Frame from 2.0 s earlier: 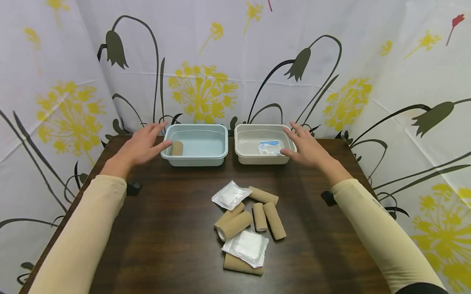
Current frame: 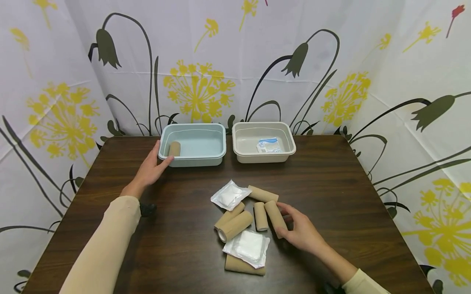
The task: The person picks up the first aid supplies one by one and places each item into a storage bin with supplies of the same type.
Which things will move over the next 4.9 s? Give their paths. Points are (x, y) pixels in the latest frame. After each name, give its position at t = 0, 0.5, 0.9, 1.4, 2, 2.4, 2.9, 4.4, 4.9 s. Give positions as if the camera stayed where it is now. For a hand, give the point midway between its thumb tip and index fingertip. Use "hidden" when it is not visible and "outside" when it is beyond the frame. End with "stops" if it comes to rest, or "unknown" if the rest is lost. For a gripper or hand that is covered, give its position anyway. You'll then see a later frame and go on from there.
tan bandage roll: (276, 219) (265, 197) (242, 171) (223, 149) (216, 141) (218, 139) (189, 145) stops
right hand: (268, 214) (256, 194) (234, 168) (214, 147) (208, 138) (210, 139) (211, 139) (255, 193) (252, 195)

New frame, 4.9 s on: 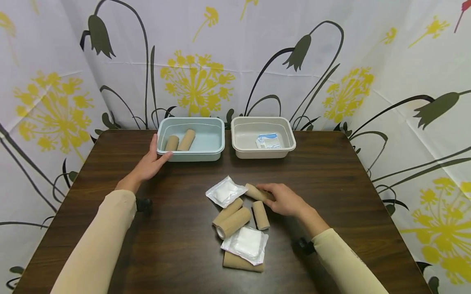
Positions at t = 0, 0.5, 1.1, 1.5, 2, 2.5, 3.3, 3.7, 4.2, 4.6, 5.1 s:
tan bandage roll: (257, 194) (262, 189) (256, 174) (235, 157) (222, 143) (216, 136) (196, 142) stops
right hand: (251, 192) (255, 187) (248, 173) (229, 156) (215, 143) (209, 137) (213, 138) (217, 144) (241, 179) (252, 200) (251, 208)

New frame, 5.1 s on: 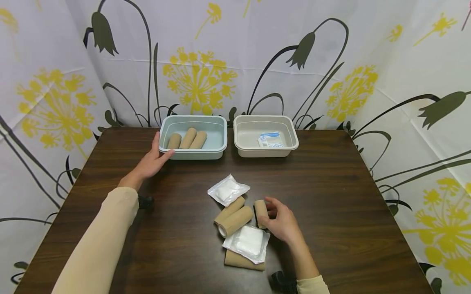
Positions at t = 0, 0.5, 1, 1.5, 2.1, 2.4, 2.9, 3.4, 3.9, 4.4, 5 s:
short tan bandage roll: (261, 213) (261, 213) (262, 212) (264, 208) (245, 181) (233, 161) (219, 143) (217, 137) (210, 144) stops
right hand: (253, 207) (253, 207) (254, 206) (256, 201) (237, 175) (226, 156) (213, 139) (212, 134) (216, 134) (219, 145) (231, 201)

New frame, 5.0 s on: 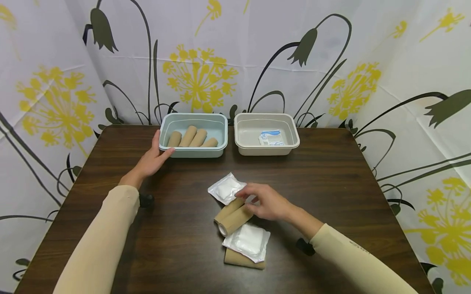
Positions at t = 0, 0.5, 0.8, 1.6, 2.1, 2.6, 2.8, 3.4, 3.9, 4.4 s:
tan bandage roll: (236, 220) (236, 219) (235, 220) (235, 222) (235, 210) (231, 176) (228, 164) (218, 134) (217, 129) (214, 132)
right hand: (231, 200) (230, 215) (230, 216) (231, 216) (229, 209) (225, 178) (221, 166) (211, 137) stops

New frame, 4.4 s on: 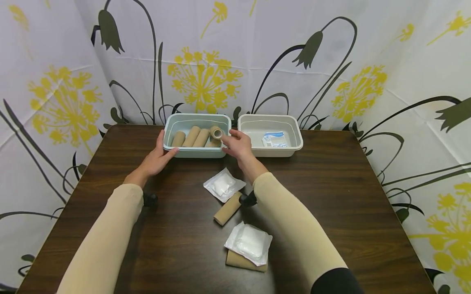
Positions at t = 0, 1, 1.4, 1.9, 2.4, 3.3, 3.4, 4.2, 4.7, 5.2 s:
tan bandage roll: (228, 208) (228, 208) (228, 211) (227, 211) (228, 213) (227, 208) (226, 202) (235, 133) (213, 141) (208, 142)
right hand: (216, 134) (225, 195) (226, 203) (223, 203) (224, 205) (224, 203) (223, 198) (229, 138) (212, 144) (205, 145)

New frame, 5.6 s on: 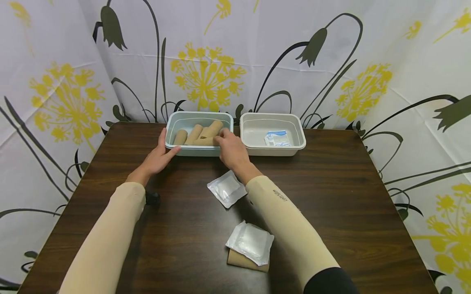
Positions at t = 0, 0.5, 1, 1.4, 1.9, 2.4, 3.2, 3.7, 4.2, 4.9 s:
tan bandage roll: (248, 261) (248, 261) (248, 261) (248, 261) (246, 260) (248, 244) (249, 240) (244, 239) (220, 194) (204, 137)
large white gauze packet: (250, 243) (250, 243) (250, 243) (250, 243) (250, 243) (249, 220) stops
right hand: (211, 145) (212, 150) (215, 154) (228, 200) (233, 270) (237, 252) (242, 240) (236, 241) (214, 194) (198, 136)

